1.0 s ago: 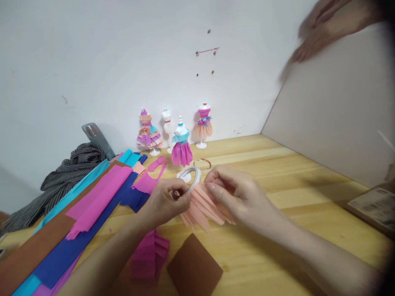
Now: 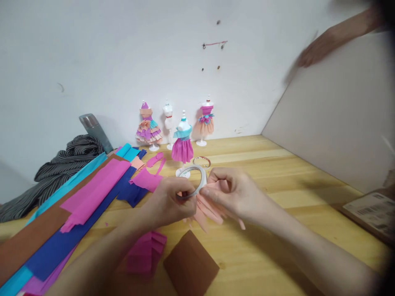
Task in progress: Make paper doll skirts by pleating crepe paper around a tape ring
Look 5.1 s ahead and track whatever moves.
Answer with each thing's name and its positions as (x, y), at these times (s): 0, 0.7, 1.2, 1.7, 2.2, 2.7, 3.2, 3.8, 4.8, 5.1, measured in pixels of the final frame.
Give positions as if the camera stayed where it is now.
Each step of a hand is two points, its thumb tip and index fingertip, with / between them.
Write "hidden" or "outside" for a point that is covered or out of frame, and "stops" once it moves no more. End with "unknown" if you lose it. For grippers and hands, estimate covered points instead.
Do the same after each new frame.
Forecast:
white tape ring: (191, 182) (198, 191) (200, 191) (202, 191) (205, 192) (192, 185) (193, 182) stops
peach pleated crepe paper: (209, 210) (211, 218) (209, 237) (211, 237) (219, 226) (211, 221) (212, 217) (214, 213) (218, 214) (212, 202)
left hand: (188, 199)/(182, 204) (190, 202)/(194, 203) (205, 207)/(188, 209) (201, 200)/(192, 211) (200, 204)/(197, 209) (194, 199)/(192, 208) (199, 196)/(197, 203) (202, 196)/(198, 205) (196, 192)/(192, 200) (195, 190)/(190, 197)
right hand: (201, 191)/(215, 195) (208, 190)/(221, 193) (204, 203)/(218, 205) (209, 203)/(219, 208) (211, 194)/(221, 201) (209, 204)/(213, 214) (209, 198)/(208, 207) (210, 193)/(220, 204) (213, 196)/(223, 204) (224, 181)/(220, 168)

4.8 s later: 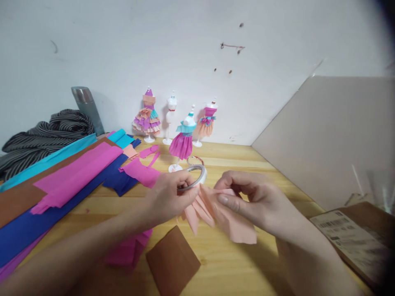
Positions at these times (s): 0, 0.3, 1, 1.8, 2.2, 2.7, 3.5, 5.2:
white tape ring: (192, 177) (192, 175) (197, 168) (191, 166) (195, 165) (195, 167) (213, 201) (188, 175)
peach pleated crepe paper: (216, 212) (211, 200) (205, 212) (211, 223) (212, 206) (215, 201) (229, 234) (186, 200)
left hand: (195, 188)/(189, 196) (194, 186)/(187, 192) (199, 180)/(191, 185) (194, 180)/(191, 188) (195, 179)/(188, 188) (192, 180)/(188, 188) (218, 226)/(207, 232) (174, 174)/(173, 189)
right hand: (215, 193)/(222, 203) (229, 180)/(225, 167) (242, 202)/(232, 186) (212, 202)/(200, 190) (215, 193)/(204, 177) (222, 186)/(214, 176) (257, 183)/(241, 184) (224, 162)/(205, 168)

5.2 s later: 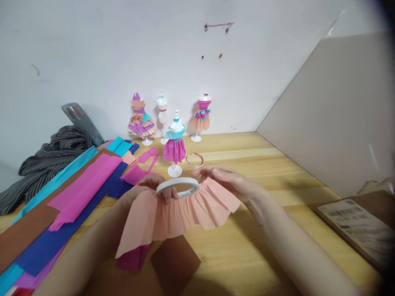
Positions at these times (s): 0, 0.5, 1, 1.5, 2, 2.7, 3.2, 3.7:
white tape ring: (177, 187) (192, 197) (194, 220) (190, 218) (186, 221) (185, 216) (184, 207) (196, 210)
peach pleated crepe paper: (176, 214) (184, 224) (193, 248) (183, 233) (176, 235) (175, 229) (185, 219) (207, 252)
left hand: (163, 188)/(165, 201) (172, 204)/(183, 202) (192, 203)/(193, 205) (186, 191)/(191, 191) (184, 192)/(192, 189) (178, 187)/(189, 185) (179, 183)/(183, 191) (185, 193)/(186, 194)
right hand: (210, 172)/(196, 175) (204, 191)/(196, 196) (190, 199)/(176, 194) (202, 196)/(193, 197) (202, 203)/(185, 206) (210, 210)/(189, 183) (201, 204)/(178, 195) (198, 191)/(186, 183)

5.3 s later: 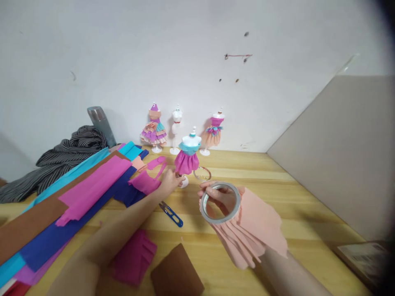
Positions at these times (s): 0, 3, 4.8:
white tape ring: (220, 202) (218, 212) (213, 216)
peach pleated crepe paper: (250, 229) (225, 242) (244, 236)
left hand: (185, 174)/(184, 173) (196, 223)/(199, 233) (194, 221)/(202, 224)

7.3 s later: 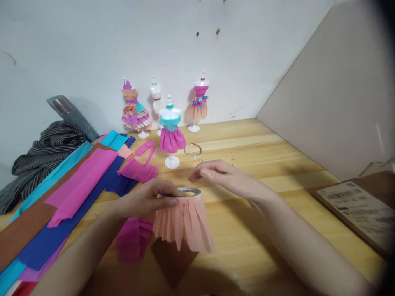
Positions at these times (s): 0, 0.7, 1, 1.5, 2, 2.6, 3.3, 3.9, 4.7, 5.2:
white tape ring: (185, 192) (172, 185) (180, 187) (178, 188) (177, 184) (184, 182) (191, 187) (191, 186) (166, 182) (166, 195)
peach pleated crepe paper: (184, 222) (184, 215) (189, 218) (207, 217) (185, 216) (186, 214) (182, 244) (192, 222) (187, 213) (181, 230)
left hand: (179, 204)/(180, 206) (170, 204)/(161, 201) (169, 205)/(180, 200) (181, 202)/(178, 210) (182, 202)/(177, 210) (184, 199)/(184, 208) (183, 211)/(194, 214) (187, 209)/(192, 214) (174, 190)/(163, 201) unknown
right hand: (197, 171)/(196, 185) (202, 170)/(192, 188) (198, 193)/(203, 198) (190, 195)/(196, 199) (193, 204)/(189, 213) (193, 217)/(179, 209) (212, 220)/(205, 220) (209, 189)/(203, 185) (212, 193)/(192, 182) (179, 251)/(159, 221)

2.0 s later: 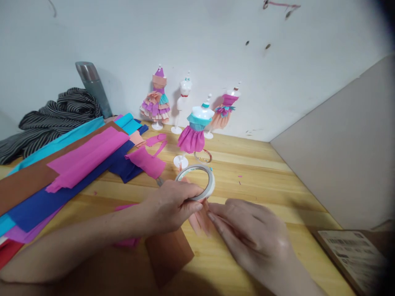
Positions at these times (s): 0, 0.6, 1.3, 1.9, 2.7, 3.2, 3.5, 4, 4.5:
white tape ring: (194, 183) (203, 184) (216, 191) (216, 190) (186, 179) (184, 191) (182, 200) (189, 198) (197, 204)
peach pleated crepe paper: (201, 219) (203, 217) (198, 248) (210, 227) (204, 216) (197, 232) (193, 245) (189, 236) (189, 241)
left hand: (197, 203)/(190, 210) (201, 201)/(199, 210) (209, 214)/(210, 220) (209, 213)/(207, 218) (192, 189)/(179, 197) unknown
right hand: (216, 210)/(208, 217) (214, 223)/(198, 210) (247, 234)/(239, 231) (238, 199)/(237, 193) (239, 204)/(227, 187) (197, 255)/(177, 217) (225, 249)/(196, 226) (202, 210)/(214, 216) (201, 210)/(214, 213)

